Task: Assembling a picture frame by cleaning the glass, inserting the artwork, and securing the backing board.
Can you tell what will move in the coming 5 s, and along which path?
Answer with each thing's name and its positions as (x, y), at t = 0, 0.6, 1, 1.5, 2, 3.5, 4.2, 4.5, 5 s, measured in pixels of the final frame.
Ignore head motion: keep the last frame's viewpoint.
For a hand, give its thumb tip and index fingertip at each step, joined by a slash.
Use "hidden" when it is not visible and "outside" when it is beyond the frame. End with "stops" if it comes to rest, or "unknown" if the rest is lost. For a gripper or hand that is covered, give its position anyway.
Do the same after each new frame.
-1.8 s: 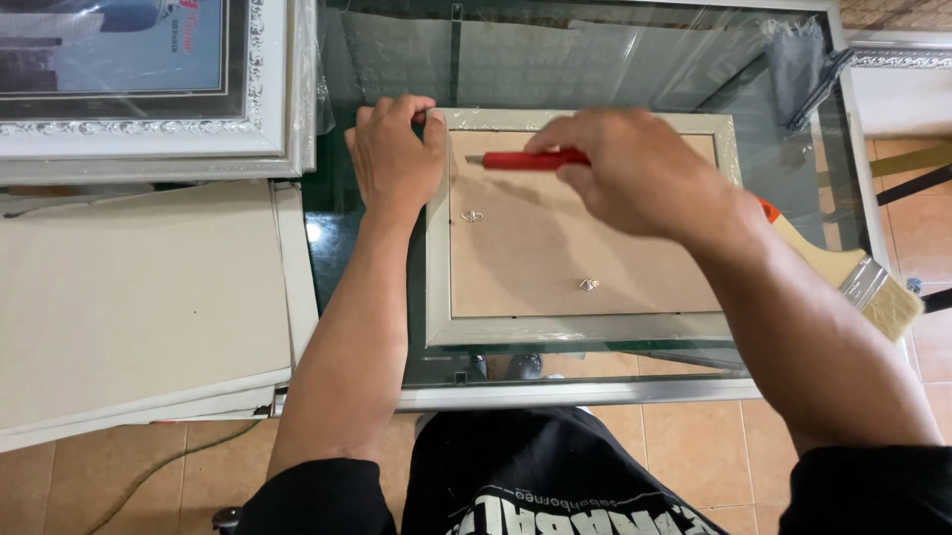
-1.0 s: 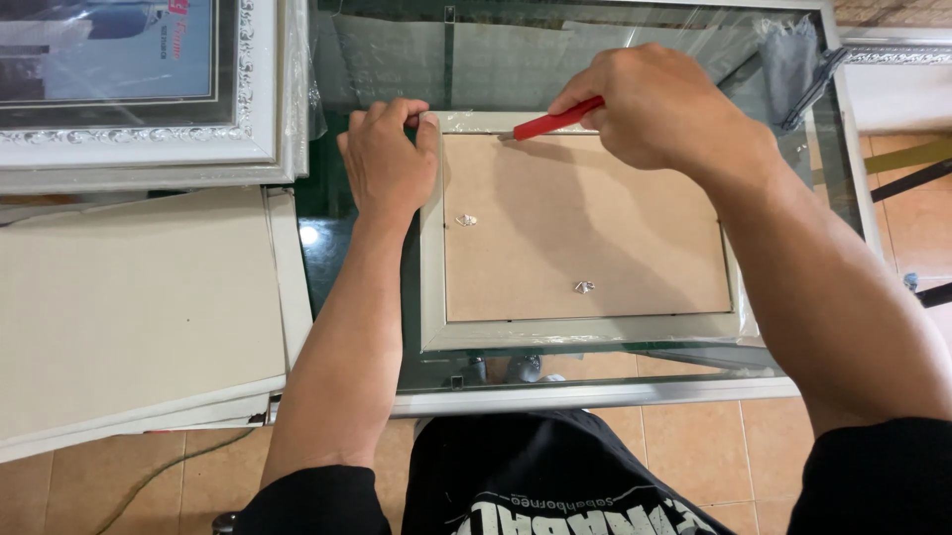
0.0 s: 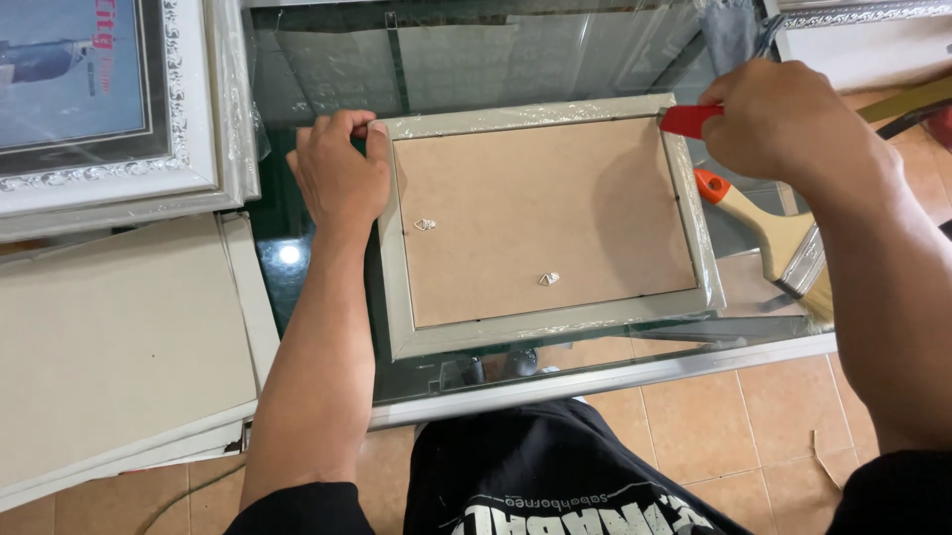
red utility knife: (711, 122) (731, 252) (456, 163) (458, 269) (529, 296) (444, 201) (439, 142) (497, 126) (721, 108)
right hand: (731, 129)/(707, 103) (752, 265)/(736, 242) (470, 180)/(453, 149) (471, 279)/(448, 251) (554, 299)/(509, 295) (458, 202)/(443, 184) (455, 147)/(428, 134) (517, 128)/(492, 120) (747, 118)/(733, 96)

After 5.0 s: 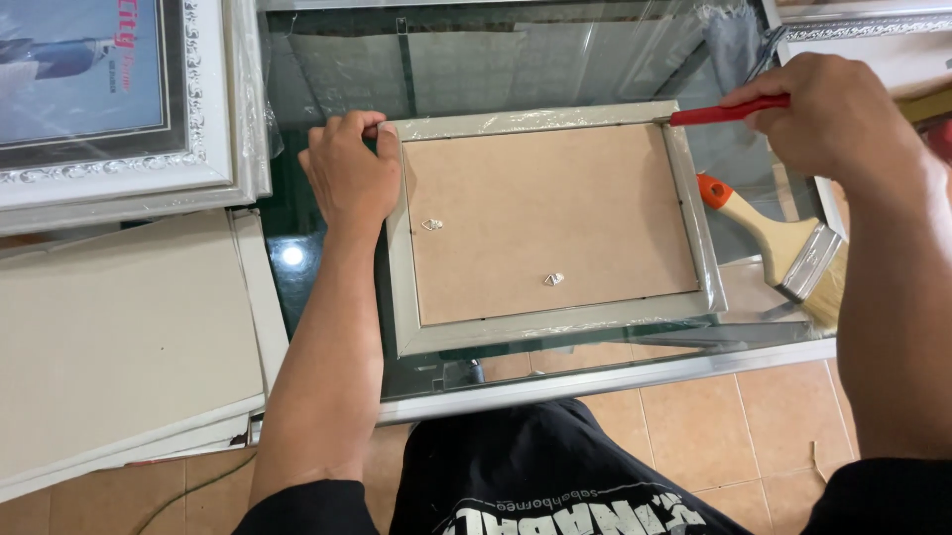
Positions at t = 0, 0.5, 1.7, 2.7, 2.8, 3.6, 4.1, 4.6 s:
red utility knife: (729, 111) (744, 224) (452, 334) (529, 166) (469, 154) (752, 127) (742, 109) (742, 109)
left hand: (389, 129)/(382, 125) (388, 127)/(381, 121) (385, 127)/(378, 124) (387, 127)/(382, 123) (386, 129)/(380, 122) (388, 127)/(380, 121) (426, 139)/(418, 114) (440, 144)/(433, 135)
right hand: (755, 121)/(741, 99) (750, 239)/(747, 215) (492, 341)/(470, 304) (557, 172)/(535, 154) (494, 165)/(464, 145) (759, 164)/(749, 127) (666, 150)/(668, 137) (618, 135)/(627, 126)

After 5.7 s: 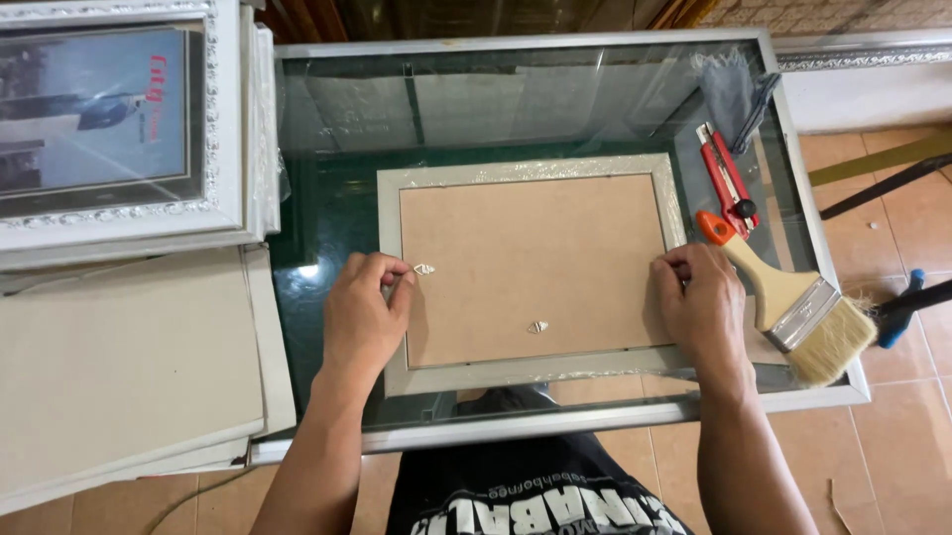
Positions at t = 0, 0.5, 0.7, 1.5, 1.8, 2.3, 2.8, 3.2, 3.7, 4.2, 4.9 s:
left hand: (411, 276)/(402, 271) (405, 284)/(396, 275) (455, 347)/(441, 349) (413, 270)/(406, 263) (406, 269)/(398, 257) (473, 371)/(467, 367) (463, 368)/(456, 370) (467, 366)/(457, 367) (463, 346)/(445, 338) (406, 280)/(397, 275) (466, 194)/(461, 189)
right hand: (659, 268)/(669, 267) (659, 268)/(680, 263) (623, 339)/(638, 334) (653, 246)/(668, 241) (665, 234)/(674, 228) (619, 359)/(617, 350) (633, 348)/(635, 348) (632, 352)/(634, 349) (639, 321)/(646, 317) (659, 256)/(664, 246) (610, 191)/(612, 182)

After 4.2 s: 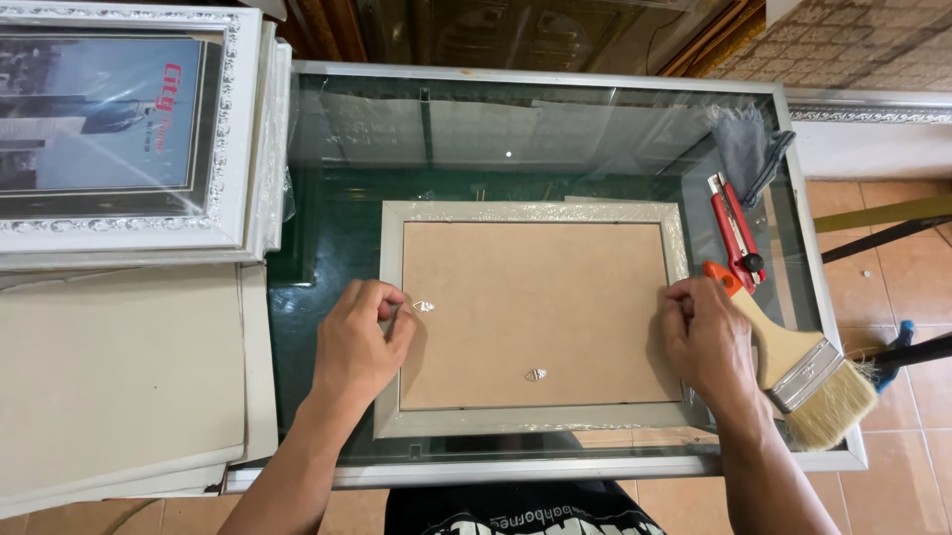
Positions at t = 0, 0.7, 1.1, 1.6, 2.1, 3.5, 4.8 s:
brown backing board: (537, 312) (537, 312) (537, 312) (537, 312) (537, 312) (533, 306) (555, 178)
left hand: (408, 309)/(398, 303) (475, 221)/(471, 216) (456, 225)/(451, 216) (453, 218)/(449, 216) (449, 217)/(441, 212) (419, 297)/(402, 306) (407, 193)/(422, 164)
right hand: (669, 301)/(675, 291) (624, 229)/(627, 221) (626, 225)/(629, 218) (627, 219)/(628, 215) (555, 367)/(577, 365) (569, 354)/(581, 360) (703, 213)/(691, 181)

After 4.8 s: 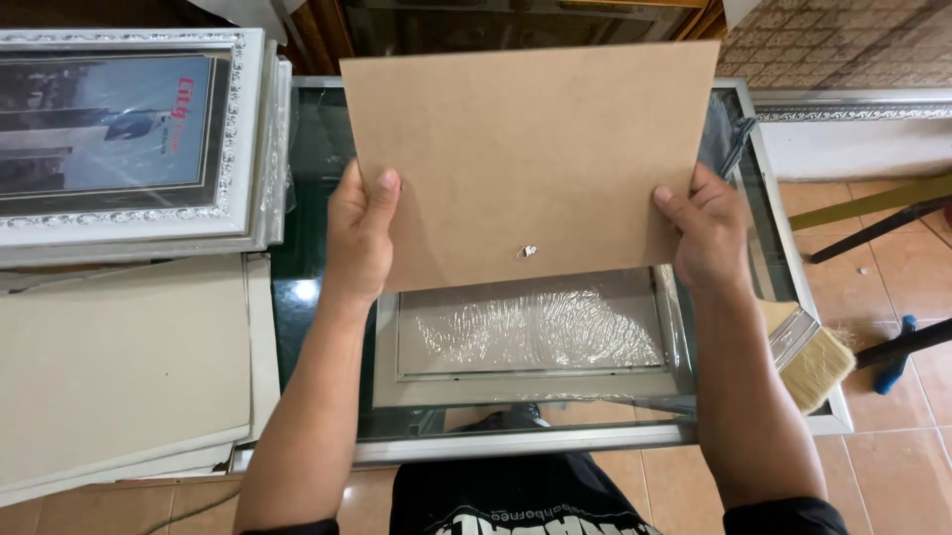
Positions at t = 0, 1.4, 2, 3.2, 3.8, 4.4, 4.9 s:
brown backing board: (528, 166) (590, 142) (614, 138) (500, 103) (511, 117) stops
clear plastic film: (528, 320) (528, 320) (528, 320) (528, 320) (528, 320) (528, 268) (525, 270)
left hand: (389, 177)/(403, 153) (486, 262)/(482, 233) (504, 283)/(510, 262) (405, 80)/(395, 67) (439, 198)/(406, 154) (448, 265)/(414, 251) (466, 357)/(436, 343)
right hand: (664, 190)/(653, 164) (632, 226)/(628, 208) (633, 229)/(627, 203) (700, 180)/(720, 158) (609, 230)/(635, 188) (608, 273)/(617, 233) (599, 344)/(613, 333)

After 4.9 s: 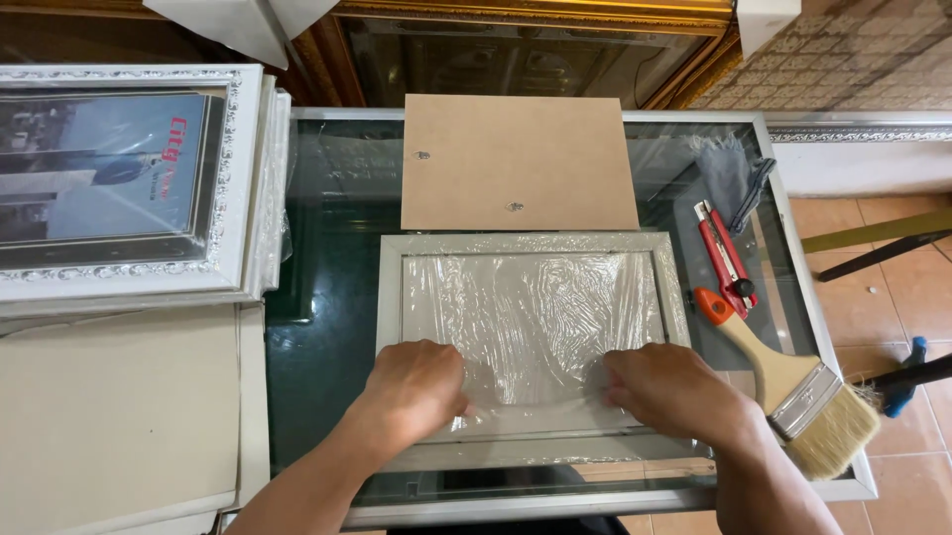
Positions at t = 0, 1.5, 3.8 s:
clear plastic film: (531, 339) (522, 162) (522, 162)
left hand: (466, 415)/(435, 398) (484, 337)/(437, 233) (412, 238)/(403, 225)
right hand: (609, 402)/(624, 389) (625, 303)/(627, 256) unknown

